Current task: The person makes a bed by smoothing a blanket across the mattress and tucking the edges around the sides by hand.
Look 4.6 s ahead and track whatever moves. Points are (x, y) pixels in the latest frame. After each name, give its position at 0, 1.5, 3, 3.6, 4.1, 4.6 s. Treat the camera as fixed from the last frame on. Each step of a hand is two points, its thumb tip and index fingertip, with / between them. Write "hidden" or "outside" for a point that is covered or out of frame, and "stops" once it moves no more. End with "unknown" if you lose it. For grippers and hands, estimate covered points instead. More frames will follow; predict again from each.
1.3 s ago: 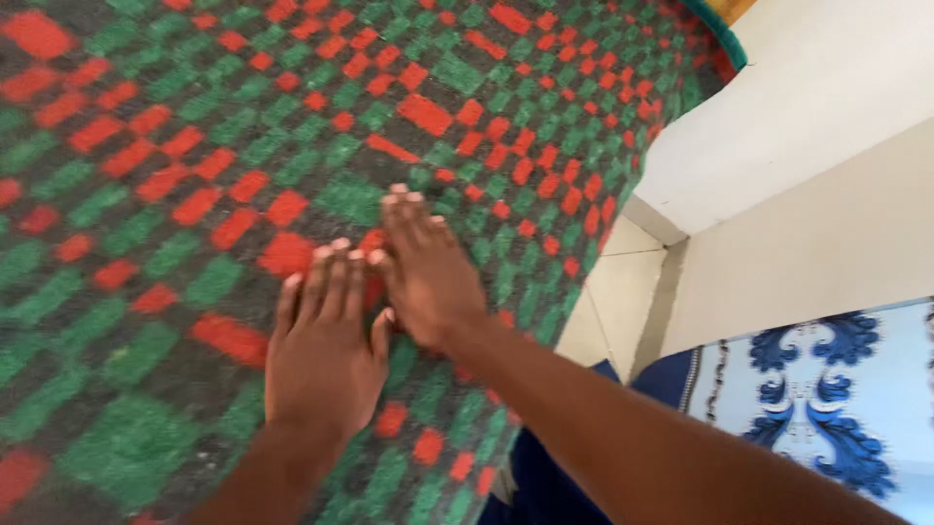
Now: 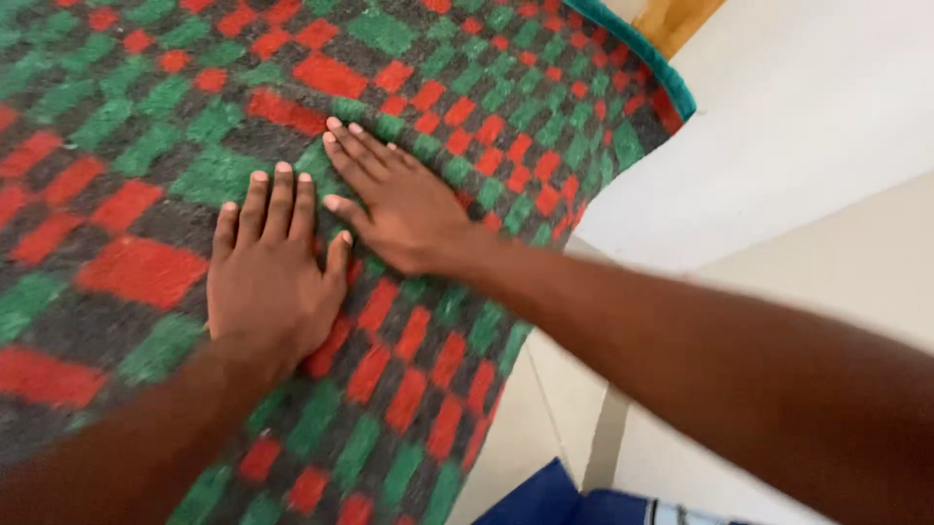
red, green and grey checkered blanket: (306, 204) (326, 24) outside (500, 32) (557, 13) (579, 8)
left hand: (337, 240)/(298, 178) (373, 69)/(333, 17) (543, 39)/outside outside outside (607, 27)/outside
right hand: (334, 200)/(331, 136) (385, 5)/outside outside outside outside (641, 38)/(676, 30)

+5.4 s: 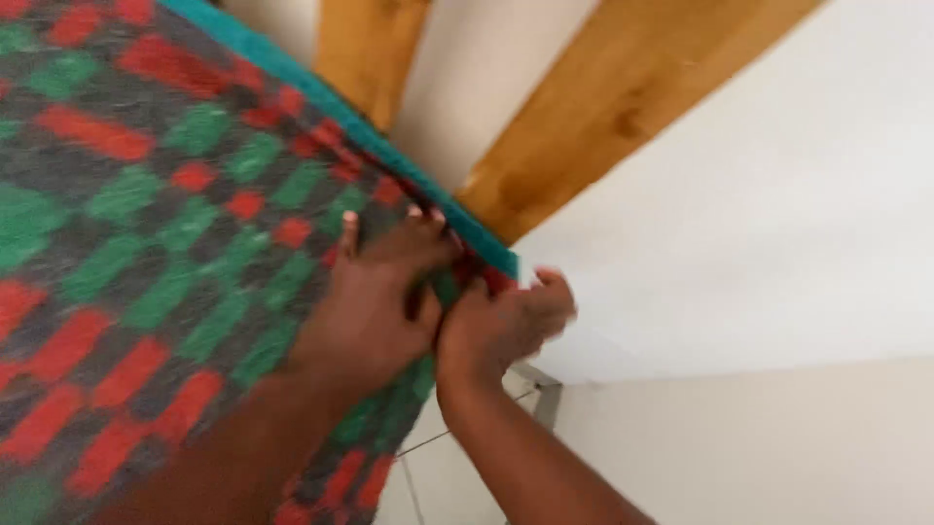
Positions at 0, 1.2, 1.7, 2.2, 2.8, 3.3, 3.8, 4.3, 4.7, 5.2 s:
red, green and grey checkered blanket: (212, 262) outside outside hidden hidden hidden hidden hidden hidden hidden
left hand: (430, 299)/(451, 245) outside unknown
right hand: (484, 278)/(540, 270) outside unknown

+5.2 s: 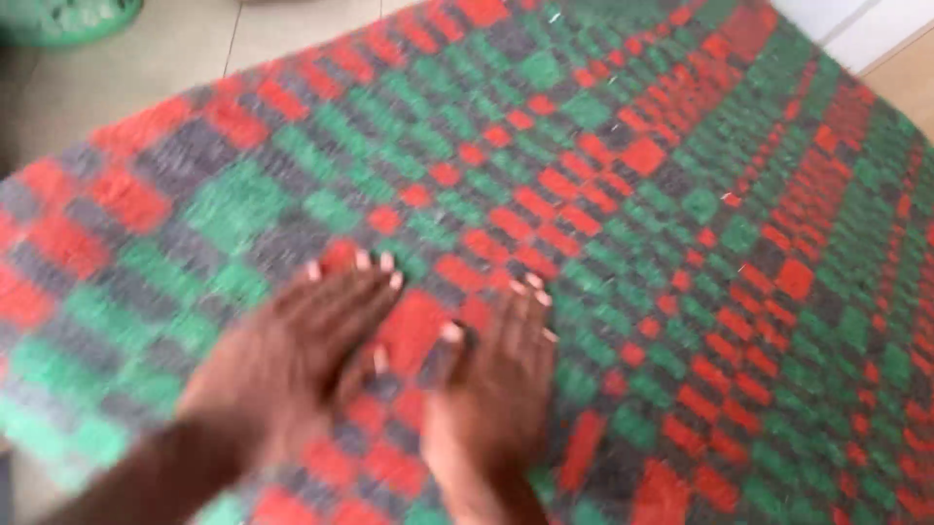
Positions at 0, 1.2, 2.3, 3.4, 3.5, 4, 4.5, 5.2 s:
red, green and grey checkered blanket: (525, 262) (590, 421) outside outside outside outside outside outside
left hand: (372, 340)/(383, 265) (300, 475)/(331, 393) outside outside outside outside outside outside
right hand: (459, 320)/(525, 280) outside/(338, 474) outside outside outside outside outside outside

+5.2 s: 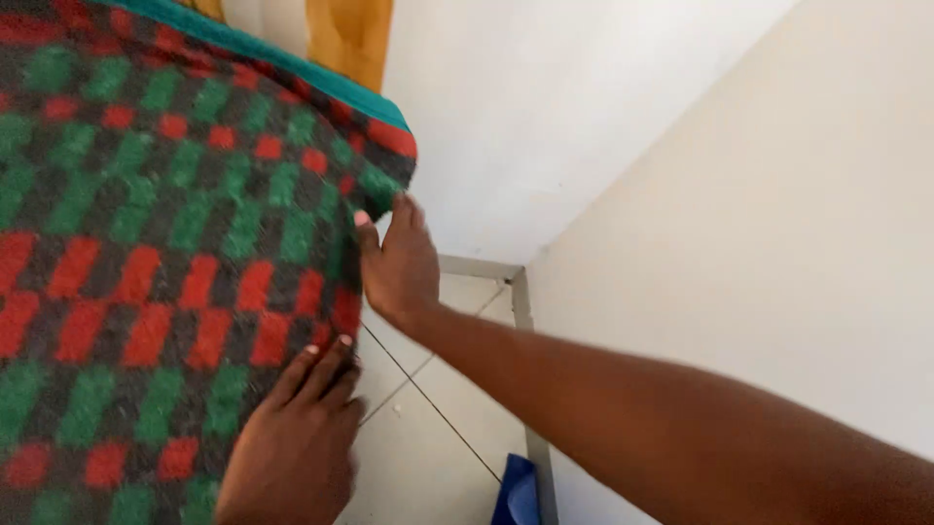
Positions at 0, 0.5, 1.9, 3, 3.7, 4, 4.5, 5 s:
red, green and grey checkered blanket: (182, 248) (161, 234) outside hidden hidden hidden hidden hidden
left hand: (345, 436)/(333, 380) (361, 326)/(335, 253) outside unknown
right hand: (360, 217)/(397, 191) (349, 173)/(348, 142) outside unknown

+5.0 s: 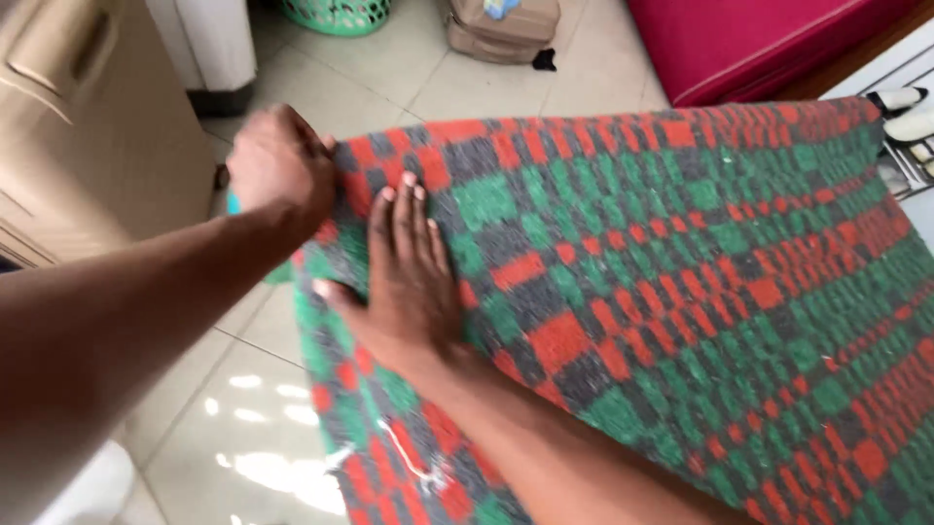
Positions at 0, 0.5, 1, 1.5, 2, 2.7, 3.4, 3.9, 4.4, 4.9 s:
red, green and grey checkered blanket: (628, 299) (610, 284) (618, 292) (633, 341) (694, 376) (771, 391) (808, 313) (771, 296) (824, 332) (878, 488)
left hand: (326, 136)/(305, 145) (236, 174)/(247, 200) (369, 192)/(360, 172) (521, 285)/(523, 233) (718, 507)/(741, 454) (738, 343)/(758, 313) (672, 154)/(670, 127) (658, 167)/(665, 132) (711, 283)/(745, 255) (713, 310)/(730, 275)
right hand: (323, 279)/(391, 185) (291, 179)/(311, 169) (487, 233)/(523, 192) (564, 352)/(584, 309) outside (752, 349)/(800, 371) (710, 234)/(750, 230) (669, 170)/(688, 171) (736, 280)/(766, 276) (821, 464)/(871, 471)

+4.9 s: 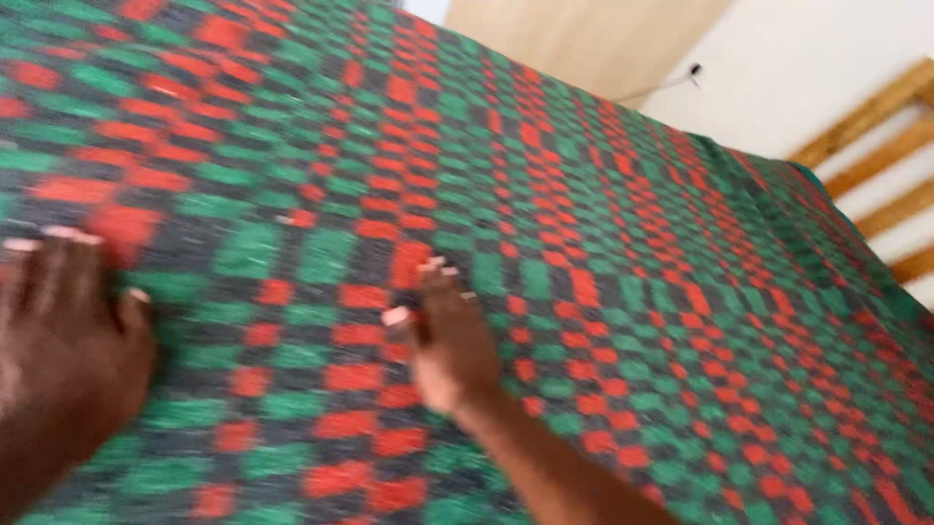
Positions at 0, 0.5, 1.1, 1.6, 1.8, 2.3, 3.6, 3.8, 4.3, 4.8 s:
red, green and grey checkered blanket: (438, 277) (594, 313) (656, 318) (640, 312) (628, 318) (696, 341) (817, 346) (826, 359) (847, 367) (833, 357)
left hand: (144, 293)/(100, 235) (469, 336)/(423, 302) (547, 329)/(518, 276) (556, 327)/(528, 273) (554, 324)/(526, 270) (635, 373)/(611, 323) (796, 378)/(771, 331) (809, 382)/(786, 338) (857, 385)/(838, 340) (875, 378)/(843, 330)
right hand: (395, 308)/(431, 260) (533, 331)/(537, 298) (624, 346)/(629, 301) (582, 361)/(580, 315) (657, 332)/(670, 299) (689, 353)/(701, 315) (825, 351)/(830, 321) (831, 374)/(832, 337) (847, 364)/(840, 326) (864, 334)/(874, 313)

